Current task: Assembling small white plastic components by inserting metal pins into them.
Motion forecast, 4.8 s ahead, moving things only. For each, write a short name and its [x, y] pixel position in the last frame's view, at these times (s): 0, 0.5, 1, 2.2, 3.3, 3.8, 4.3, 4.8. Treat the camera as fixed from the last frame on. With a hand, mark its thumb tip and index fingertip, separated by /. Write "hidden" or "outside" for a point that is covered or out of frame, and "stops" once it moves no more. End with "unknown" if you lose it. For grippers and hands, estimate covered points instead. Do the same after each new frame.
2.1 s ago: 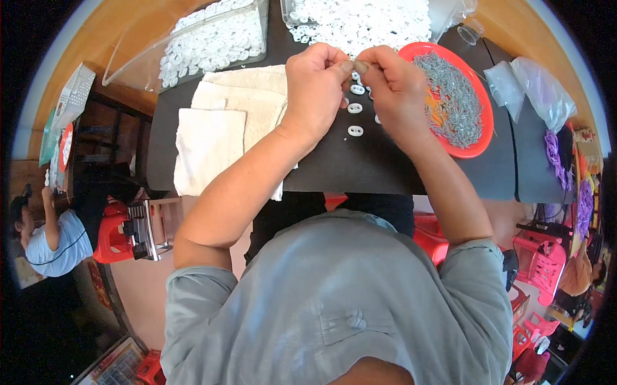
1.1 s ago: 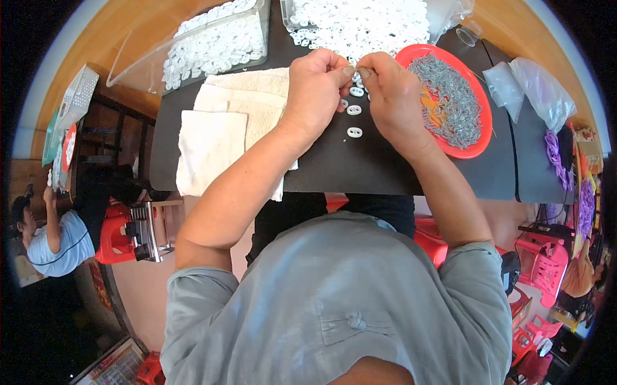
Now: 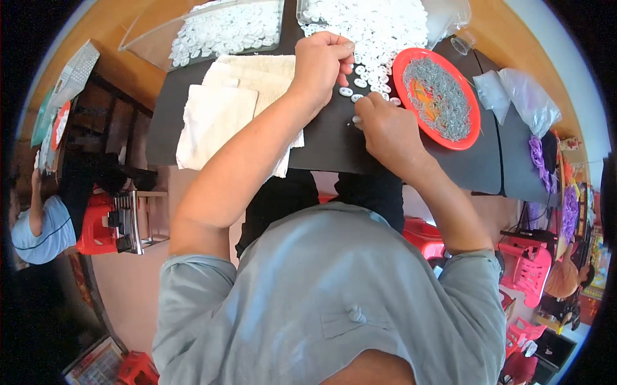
white oval two-hole plastic piece: [357, 119] [327, 74] [324, 72] [373, 49] stops
left hand: [353, 45]/[353, 49] [336, 33]/[339, 36] [327, 30]/[334, 38] [357, 49]/[356, 57] [364, 46]/[364, 48] [361, 52]/[361, 49] [366, 54]/[369, 42] [373, 62]/[372, 42]
right hand: [362, 121]/[366, 115] [334, 76]/[329, 67] [325, 75]/[322, 72] [378, 47]/[372, 53] [378, 47]/[374, 55] [374, 48]/[369, 56] [380, 48]/[375, 60] [379, 46]/[374, 59]

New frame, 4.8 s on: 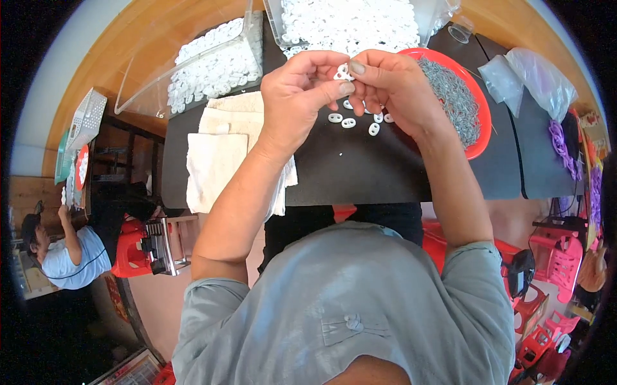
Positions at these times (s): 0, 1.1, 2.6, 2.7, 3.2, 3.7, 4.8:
small metal pin: hidden hidden hidden [420, 93] [403, 72] [380, 58] [365, 71]
left hand: [351, 85]/[346, 62] [352, 84]/[340, 72] [329, 84]/[336, 80] [335, 85]/[342, 80] [353, 94]/[357, 89] [367, 87]/[360, 84] [355, 67]/[358, 71]
right hand: [354, 65]/[353, 81] [350, 72]/[345, 85] [432, 99]/[434, 96] [429, 98]/[430, 95] [409, 75]/[408, 76] [387, 60]/[382, 61] [371, 70]/[367, 74]

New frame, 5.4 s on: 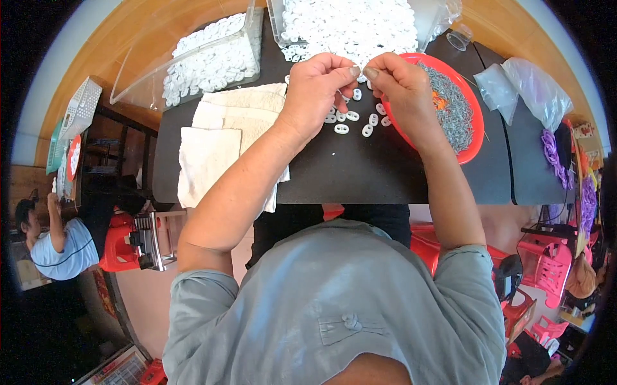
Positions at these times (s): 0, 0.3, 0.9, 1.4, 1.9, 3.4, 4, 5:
white oval two-hole plastic piece: [341, 128] [341, 128] [341, 128] [341, 128] [336, 129] [360, 64] [359, 65] [363, 80]
white oval two-hole plastic piece: [359, 72] [357, 75] [352, 71] hidden hidden [349, 69] [354, 69] [362, 87]
left hand: [355, 68]/[357, 74] [355, 71]/[355, 75] [350, 73]/[344, 77] [325, 55]/[325, 63] [338, 59]/[339, 66] [346, 68]/[346, 73] [352, 70]/[353, 74] [370, 98]/[361, 73]
right hand: [370, 72]/[369, 77] [368, 73]/[367, 75] [358, 72]/[359, 69] [351, 118]/[352, 114] [348, 122]/[354, 116] [365, 61]/[362, 66] [366, 64]/[365, 72] [372, 74]/[372, 89]

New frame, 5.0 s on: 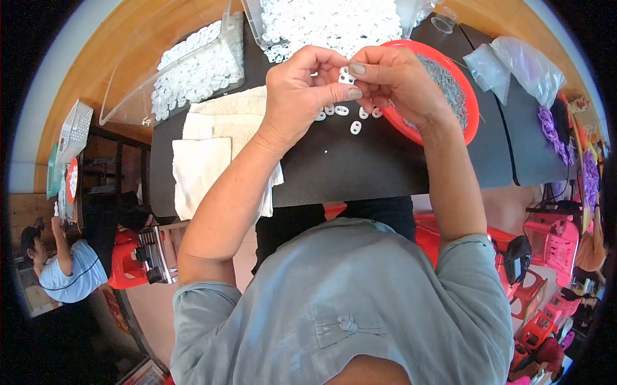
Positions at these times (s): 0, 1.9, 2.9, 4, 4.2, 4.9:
small metal pin: hidden hidden [408, 77] [358, 54] stops
left hand: [356, 89]/[344, 65] [295, 86]/[291, 80] [366, 90]/[367, 87] [330, 94]/[327, 87] [329, 96]/[327, 89] [341, 99]/[337, 94]
right hand: [355, 65]/[357, 81] [330, 25]/[337, 21] [416, 76]/[411, 79] [363, 57]/[361, 55] stops

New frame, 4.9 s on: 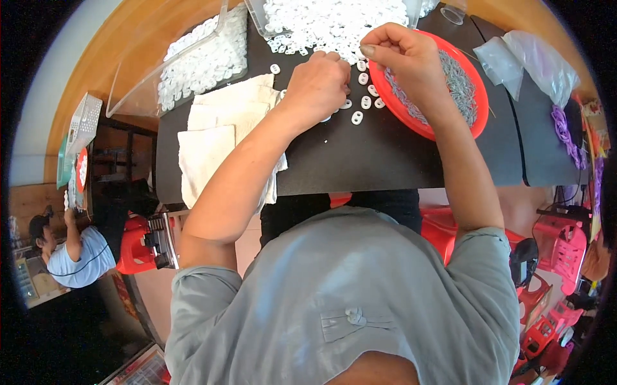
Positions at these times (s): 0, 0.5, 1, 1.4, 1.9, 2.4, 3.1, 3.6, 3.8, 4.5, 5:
white oval two-hole plastic piece: hidden [346, 55] [327, 43] [336, 47] [337, 49] [338, 51] [337, 52] [331, 53] [333, 53] [330, 56] [329, 56]
small metal pin: [361, 48] [352, 47] [334, 48] [340, 46] [341, 46] [342, 47] [342, 49] [335, 51] [338, 53] hidden hidden
left hand: [345, 89]/[341, 84] [340, 53]/[341, 55] [325, 44]/[325, 47] [328, 48]/[334, 47] [330, 47]/[335, 48] [333, 50]/[339, 52] [332, 52]/[336, 56] [328, 52]/[333, 56] [328, 53]/[331, 56] [331, 57]/[332, 60] [325, 55]/[326, 58]
right hand: [365, 50]/[366, 48] [359, 47]/[356, 49] [336, 50]/[336, 53] [346, 46]/[343, 45] [346, 46]/[342, 45] [346, 46]/[346, 47] [347, 49]/[346, 49] [341, 51]/[337, 51] [343, 52]/[339, 51] [340, 57]/[341, 58] [340, 55]/[338, 53]

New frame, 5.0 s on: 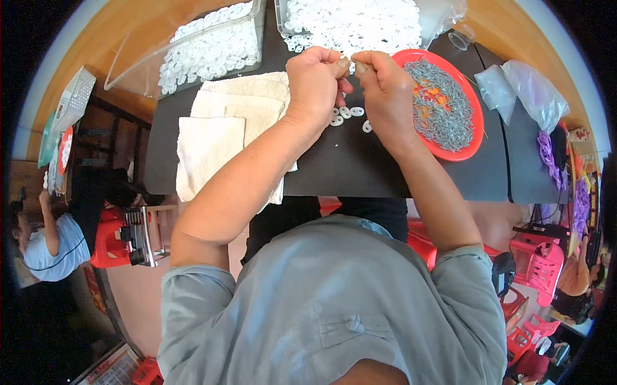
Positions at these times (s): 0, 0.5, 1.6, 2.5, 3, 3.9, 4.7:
white oval two-hole plastic piece: [350, 64] [352, 68] hidden [350, 55] [350, 57] [367, 59] [364, 63]
left hand: [346, 62]/[347, 65] [351, 68]/[352, 74] [338, 45]/[339, 48] [347, 52]/[346, 57] [346, 56]/[346, 61] [370, 64]/[372, 51] [371, 69]/[374, 52]
right hand: [361, 64]/[358, 62] [360, 66]/[361, 67] [356, 104]/[348, 97] [371, 48]/[367, 56] [366, 55]/[364, 59] [381, 54]/[375, 64] [379, 56]/[374, 68]

